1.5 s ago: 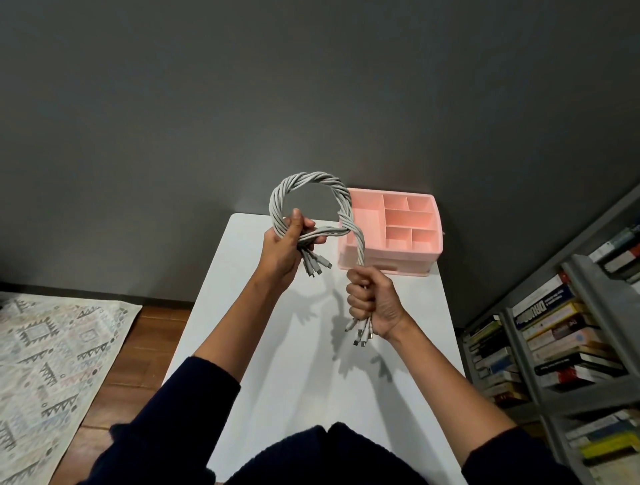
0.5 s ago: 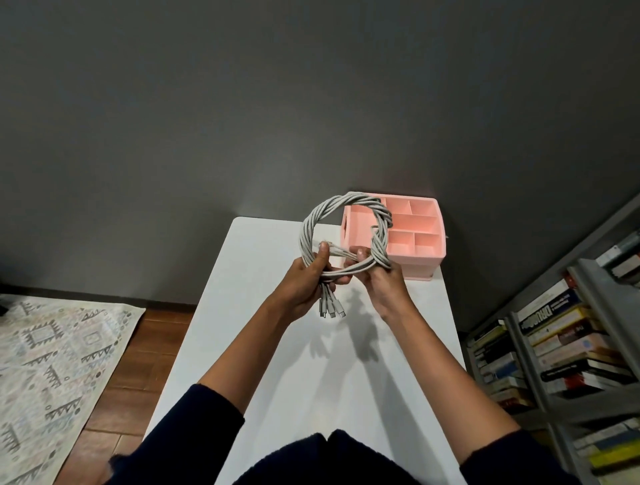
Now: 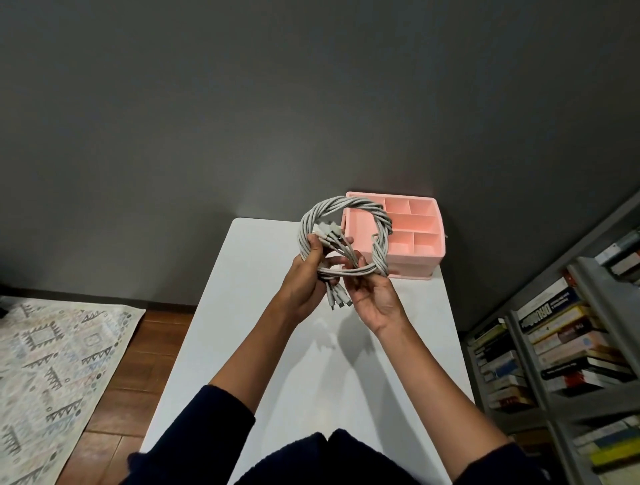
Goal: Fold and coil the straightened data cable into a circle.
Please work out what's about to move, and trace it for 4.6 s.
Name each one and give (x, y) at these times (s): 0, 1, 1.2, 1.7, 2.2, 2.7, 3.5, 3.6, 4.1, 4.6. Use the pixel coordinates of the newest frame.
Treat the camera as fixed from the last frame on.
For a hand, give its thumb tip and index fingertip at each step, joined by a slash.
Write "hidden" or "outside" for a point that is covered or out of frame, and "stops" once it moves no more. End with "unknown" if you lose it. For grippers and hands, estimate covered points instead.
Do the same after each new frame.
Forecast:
coiled white data cable bundle: (345, 238) (336, 230) (332, 230) (335, 236) (328, 234) (344, 234) (341, 226) (344, 222) (339, 220) (343, 231)
left hand: (315, 233)/(346, 236) (315, 228)/(336, 259) (308, 233)/(338, 254) (315, 235)/(329, 261) (303, 230)/(320, 252) (280, 226)/(327, 240) (302, 223)/(316, 230) (291, 220)/(316, 227) (286, 213)/(310, 239) (296, 229)/(320, 253)
right hand: (359, 264)/(349, 254) (345, 241)/(339, 245) (349, 238)/(345, 239) (349, 231)/(349, 240) (332, 264)/(336, 256) (341, 252)/(347, 250) (336, 254)/(341, 254) (337, 252)/(341, 251) (345, 245)/(355, 250) (350, 244)/(341, 242)

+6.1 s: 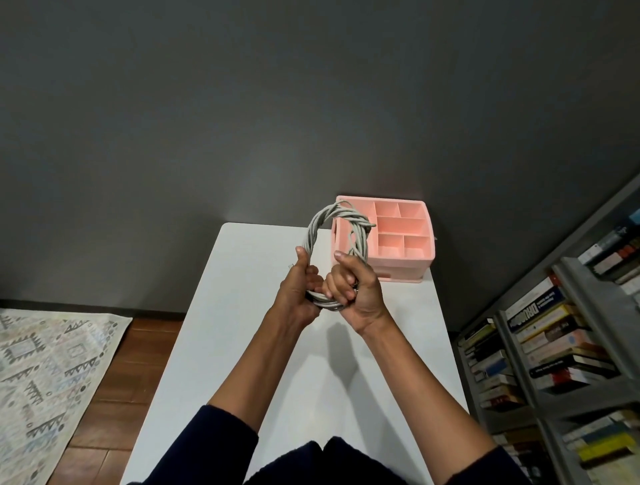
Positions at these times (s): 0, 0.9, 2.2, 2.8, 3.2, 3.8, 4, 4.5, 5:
coiled white data cable bundle: (337, 254) (324, 265) (319, 247) (311, 235) (311, 237) (315, 237) (320, 248) (337, 265) (306, 275)
left hand: (302, 244)/(305, 275) (293, 239)/(298, 264) (292, 231)/(288, 254) (272, 220)/(272, 248) (270, 215)/(272, 240) (285, 229)/(290, 255) (290, 240)/(296, 264) (310, 248)/(297, 282) (270, 254)/(276, 281)
right hand: (334, 254)/(355, 281) (352, 229)/(343, 248) (344, 252)/(335, 260) (342, 264)/(332, 256) (334, 265)/(330, 255) (335, 242)/(322, 242) (341, 244)/(338, 261) (333, 266)/(356, 290) (319, 275)/(328, 290)

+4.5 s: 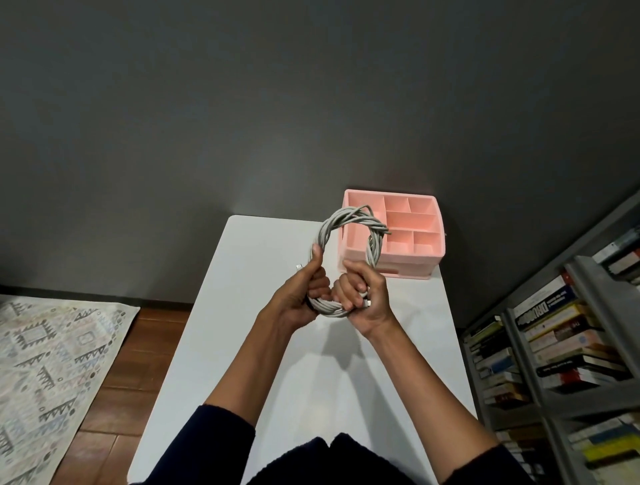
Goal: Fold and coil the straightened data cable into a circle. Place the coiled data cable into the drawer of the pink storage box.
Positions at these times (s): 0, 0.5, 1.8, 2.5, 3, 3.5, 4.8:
coiled white data cable bundle: (346, 261) (314, 271) (290, 317) (286, 315) (296, 319) stops
left hand: (318, 244)/(305, 278) (278, 249)/(283, 277) (275, 289)/(255, 278) (260, 283)/(261, 287) (344, 215)/(338, 214) (347, 239)/(341, 220) (350, 241)/(340, 215)
right hand: (342, 263)/(365, 288) (326, 271)/(335, 287) (288, 308)/(311, 308) (336, 308)/(335, 318) (404, 263)/(383, 271) (397, 260)/(388, 267) (394, 265)/(393, 266)

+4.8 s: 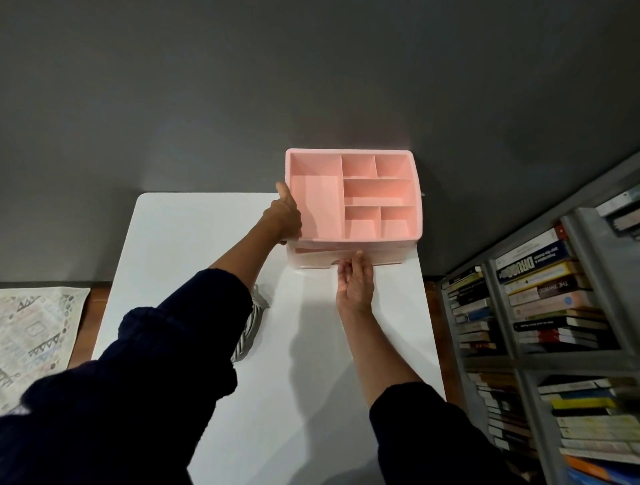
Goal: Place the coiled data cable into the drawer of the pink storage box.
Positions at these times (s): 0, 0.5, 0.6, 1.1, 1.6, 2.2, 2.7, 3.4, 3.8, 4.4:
coiled white data cable bundle: (248, 324) (248, 324) (248, 324) (248, 324) (248, 324) (222, 314) (217, 273) (342, 288) (345, 276) (340, 278)
translucent storage box drawer: (349, 256) (351, 270) (350, 273) (353, 286) stops
left hand: (296, 225)/(281, 188) (304, 224)/(285, 198) (301, 225)/(285, 198) (304, 211)/(284, 204) (183, 291)/(156, 300) (182, 324)/(175, 328) (184, 302)/(175, 303) (324, 290)/(316, 296) (330, 291)/(317, 273) (321, 289)/(314, 284)
right hand: (355, 252)/(354, 255) (358, 284)/(355, 284) (359, 291)/(356, 293) (359, 315)/(354, 316) (292, 334)/(285, 358) (203, 337)/(240, 326) (213, 295)/(246, 286) (350, 297)/(360, 289) (350, 280)/(366, 273) (345, 289)/(374, 275)

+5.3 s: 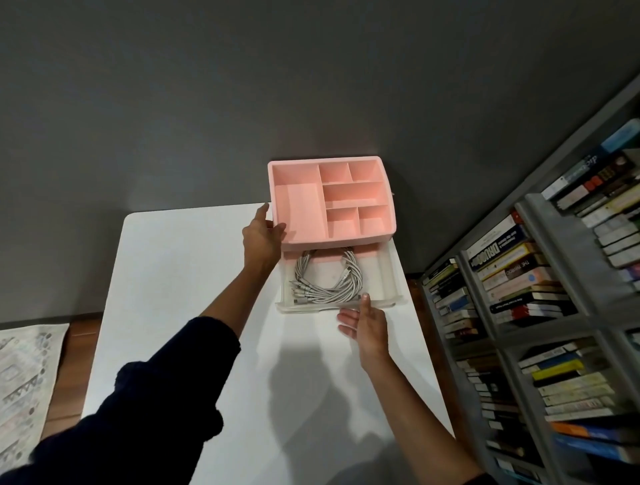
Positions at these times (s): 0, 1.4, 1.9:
translucent storage box drawer: (336, 279) (338, 250) (332, 252)
right hand: (364, 294)/(348, 305) (329, 250)/(328, 254) (323, 272)/(331, 282)

